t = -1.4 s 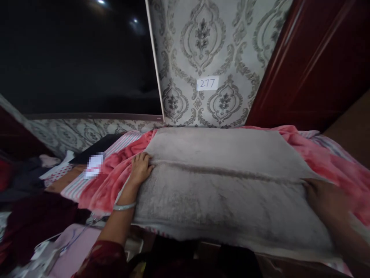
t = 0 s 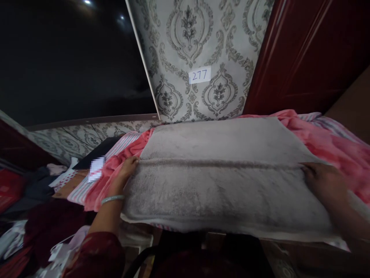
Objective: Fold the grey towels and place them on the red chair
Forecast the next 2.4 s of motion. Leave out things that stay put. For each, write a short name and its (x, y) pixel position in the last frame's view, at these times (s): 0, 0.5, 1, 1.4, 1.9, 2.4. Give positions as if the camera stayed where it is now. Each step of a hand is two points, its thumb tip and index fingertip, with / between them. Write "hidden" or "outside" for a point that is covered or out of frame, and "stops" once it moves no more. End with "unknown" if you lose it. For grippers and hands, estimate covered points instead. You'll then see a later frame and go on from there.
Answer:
grey towel: (217, 171) (221, 171) (208, 166) (211, 173) (212, 166) (215, 170)
left hand: (139, 159)/(140, 163) (169, 163)/(170, 163) (162, 158)/(162, 159) (156, 156)/(157, 158) unknown
right hand: (301, 166)/(298, 166) (301, 166)/(297, 165) (303, 162)/(294, 161) (328, 160)/(316, 158) outside outside

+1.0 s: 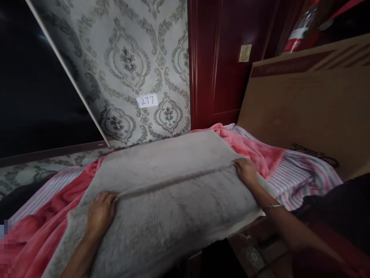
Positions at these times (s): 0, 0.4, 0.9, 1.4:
grey towel: (171, 189) (173, 196) (173, 189) (172, 194)
left hand: (117, 197)/(118, 197) (105, 199)/(108, 200) unknown
right hand: (235, 163)/(230, 163) (244, 159)/(239, 159) (324, 128)/(316, 122) (255, 118)/(253, 118)

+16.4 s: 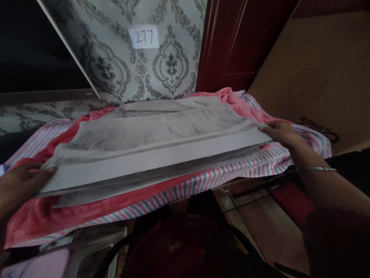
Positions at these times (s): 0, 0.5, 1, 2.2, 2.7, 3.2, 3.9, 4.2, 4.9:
grey towel: (162, 147) (164, 148) (166, 148) (177, 148) (177, 148) (177, 148) (181, 149) stops
right hand: (260, 128)/(263, 131) (253, 144)/(255, 146) (234, 138)/(233, 133) (160, 139)/(157, 132) (162, 141)/(159, 135) (163, 141)/(160, 135) (162, 141)/(159, 135) (161, 141)/(159, 135) (120, 134)/(117, 130)

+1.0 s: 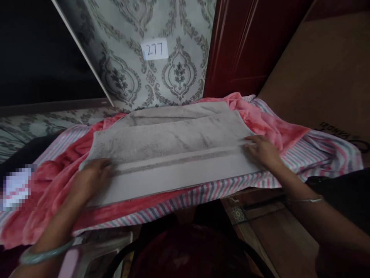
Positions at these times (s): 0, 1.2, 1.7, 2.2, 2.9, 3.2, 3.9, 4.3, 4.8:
grey towel: (173, 154) (184, 155) (184, 155) (184, 155) (188, 155) (188, 155) (188, 155) (179, 155) (178, 158)
left hand: (109, 167)/(109, 164) (171, 159)/(168, 146) (154, 167)/(153, 152) (91, 182)/(79, 172) (83, 178)/(84, 170) (117, 179)/(120, 177) (116, 180)/(116, 174) (116, 181)/(115, 172) (117, 181)/(113, 168)
right hand: (245, 145)/(243, 140) (168, 145)/(164, 138) (170, 147)/(166, 140) (170, 147)/(167, 141) (169, 147)/(167, 141) (169, 147)/(167, 141) (131, 139)/(127, 136) (112, 135)/(114, 136) (118, 135)/(124, 136)

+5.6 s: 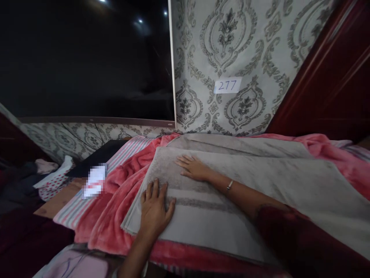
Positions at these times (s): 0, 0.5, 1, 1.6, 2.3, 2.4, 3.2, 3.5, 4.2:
grey towel: (237, 199) (237, 199) (237, 199) (237, 199) (251, 181) (251, 182) (245, 180) stops
left hand: (170, 199)/(167, 184) (170, 194)/(166, 182) (211, 180)/(207, 169) (231, 171)/(227, 161) (234, 170)/(228, 159) (234, 170)/(228, 160) (236, 171)/(229, 160) (236, 171)/(228, 161) (233, 171)/(228, 161)
right hand: (180, 171)/(176, 160) (205, 182)/(199, 169) (239, 172)/(234, 164) (261, 164)/(259, 157) (369, 189)/(358, 179) outside/(366, 187) outside outside (322, 207)/(311, 189)

